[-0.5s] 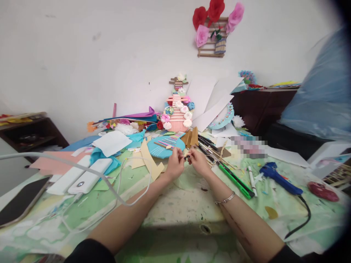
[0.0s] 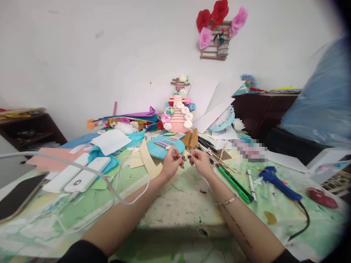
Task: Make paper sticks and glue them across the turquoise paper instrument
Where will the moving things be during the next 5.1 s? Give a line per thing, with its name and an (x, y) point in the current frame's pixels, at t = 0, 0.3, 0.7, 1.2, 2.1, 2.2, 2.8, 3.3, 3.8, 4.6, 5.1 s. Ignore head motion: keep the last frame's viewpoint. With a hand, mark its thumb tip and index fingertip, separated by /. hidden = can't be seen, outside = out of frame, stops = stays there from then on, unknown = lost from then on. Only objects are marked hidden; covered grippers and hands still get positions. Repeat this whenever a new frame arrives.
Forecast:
small cream paper piece: (186, 154) (185, 154) (185, 154) (182, 155) (178, 151) (177, 149) (176, 148) (176, 149) (175, 148) (176, 153) (174, 156)
gold-handled scissors: (212, 160) hidden hidden hidden (196, 153) (193, 152) (185, 157) stops
left hand: (186, 156)/(178, 154) (184, 153)/(177, 152) (186, 156)/(182, 154) (182, 154)/(179, 152) (179, 148)/(176, 149) (179, 148)/(176, 148) (180, 149)/(178, 149) (182, 149)/(178, 150) (181, 149)/(178, 151) (179, 149)/(176, 152) (177, 151)/(175, 153)
right hand: (188, 155)/(191, 160) (187, 154)/(188, 160) (187, 154)/(186, 154) (184, 159)/(181, 159) (194, 158)/(196, 152) (188, 155)/(190, 153) (178, 161)/(186, 161) (179, 161)/(186, 162) (178, 160)/(186, 163) (179, 162)/(187, 164) (178, 164)/(189, 166)

